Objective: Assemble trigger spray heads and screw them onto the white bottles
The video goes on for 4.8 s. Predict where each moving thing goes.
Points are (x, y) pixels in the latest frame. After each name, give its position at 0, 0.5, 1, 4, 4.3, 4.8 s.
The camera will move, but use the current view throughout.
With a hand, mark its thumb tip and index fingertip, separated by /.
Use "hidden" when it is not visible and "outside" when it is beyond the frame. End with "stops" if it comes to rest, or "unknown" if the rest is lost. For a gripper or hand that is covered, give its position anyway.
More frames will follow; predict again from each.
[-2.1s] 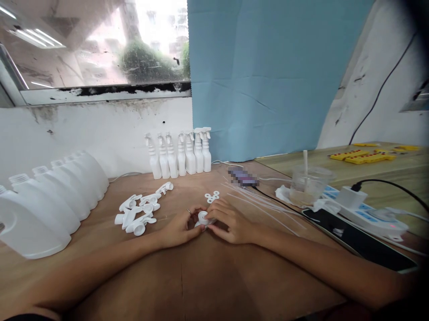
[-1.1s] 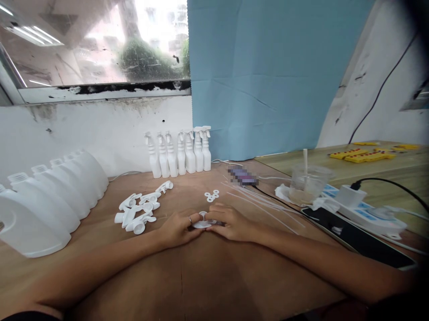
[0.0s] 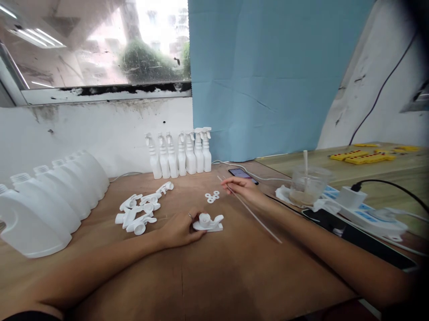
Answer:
white trigger spray head: (208, 223) (210, 225) (210, 226) (229, 181) (239, 176) (245, 178)
thin translucent dip tube: (249, 210) (234, 185) (226, 174) (217, 165) (219, 162) (218, 174)
white plastic bottle: (34, 226) (34, 226) (34, 226) (127, 152) (145, 162) (145, 165)
left hand: (203, 232)/(206, 215) (206, 234)/(201, 232) (206, 234)/(199, 234) (140, 121)/(132, 121) (172, 154)/(170, 146) (173, 164)/(173, 156)
right hand: (227, 184)/(222, 183) (208, 209)/(208, 213) (207, 208)/(210, 215) (233, 180)/(229, 174) (243, 171)/(235, 167) (245, 174)/(239, 171)

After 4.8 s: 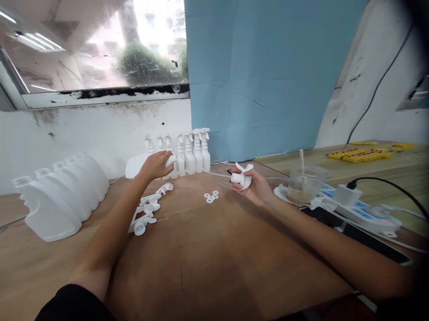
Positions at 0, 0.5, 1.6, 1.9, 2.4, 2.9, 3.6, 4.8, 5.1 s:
white trigger spray head: (242, 177) (241, 180) (229, 184) (229, 186) (231, 189) (230, 189) (236, 184) (240, 184) (240, 181)
white plastic bottle: (145, 166) (140, 161) (176, 180) (178, 183) (179, 187) (179, 187) (186, 184) stops
left hand: (172, 165)/(171, 157) (168, 163)/(169, 156) (211, 193)/(207, 183) (213, 194)/(209, 185) (216, 197)/(212, 186) (217, 198)/(213, 187) (212, 194)/(216, 173) (210, 196)/(213, 180) (213, 197)/(213, 179)
right hand: (243, 173)/(236, 171) (241, 175)/(235, 173) (222, 192)/(223, 183) (221, 198)/(224, 185) (221, 190)/(226, 185) (221, 191)/(224, 183) (224, 186)/(228, 180) (230, 181)/(236, 178) (233, 178)/(235, 174)

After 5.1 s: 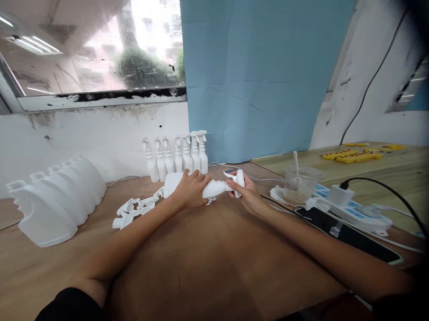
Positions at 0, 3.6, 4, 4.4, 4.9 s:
white trigger spray head: (237, 183) (208, 145) (208, 138) stops
white plastic bottle: (186, 185) (212, 190) (205, 166) stops
right hand: (229, 180)/(231, 176) (207, 168)/(206, 161) (207, 151)/(209, 145) (205, 152)/(207, 144) (206, 156)/(206, 146)

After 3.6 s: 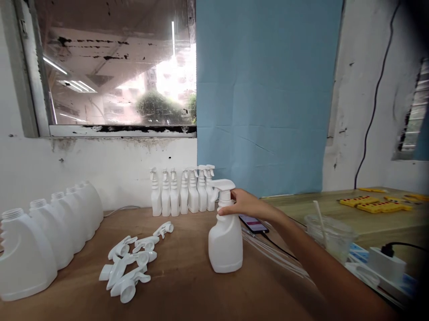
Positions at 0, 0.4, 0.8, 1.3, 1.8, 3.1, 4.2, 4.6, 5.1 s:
white trigger spray head: (223, 189) (218, 176) stops
white plastic bottle: (225, 243) (213, 206) (214, 207) (216, 205) (218, 208) stops
white trigger spray head: (164, 230) (164, 230) (164, 230) (170, 235) (214, 295) (206, 289) (208, 299) (209, 296) (210, 295)
right hand: (218, 212)/(217, 203) (215, 188)/(218, 182) (213, 188)/(214, 180) (213, 193)/(214, 181) (221, 228)/(217, 225) (220, 297)/(204, 276) (219, 297)/(210, 280) (253, 242)/(255, 246) (254, 222)/(253, 225)

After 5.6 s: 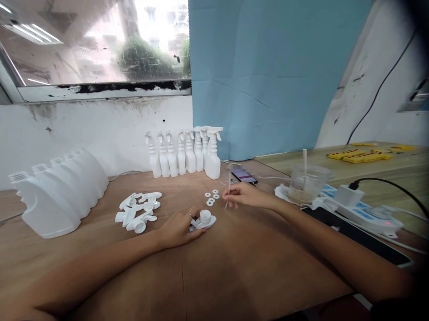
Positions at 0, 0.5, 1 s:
thin translucent dip tube: (229, 187) (228, 177) (223, 171)
right hand: (223, 199)/(225, 201) (209, 200)/(209, 206) (204, 204)/(207, 210)

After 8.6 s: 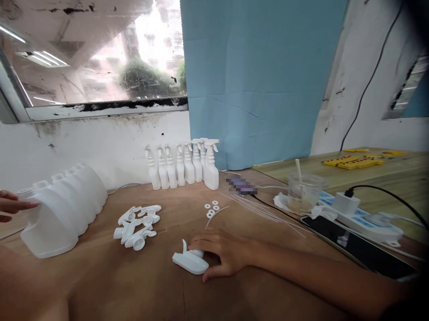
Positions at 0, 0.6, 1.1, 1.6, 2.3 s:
white trigger spray head: (190, 259) (197, 252) (215, 222) (266, 171) (275, 165)
thin translucent dip tube: (216, 215) (207, 219) (209, 192) (224, 177) (225, 170)
white plastic bottle: hidden hidden (113, 168) (141, 183) (141, 183)
right hand: (205, 287)/(188, 253) (205, 266)/(192, 242) (215, 239)/(207, 214) (277, 157)/(253, 167) (284, 153)/(266, 161)

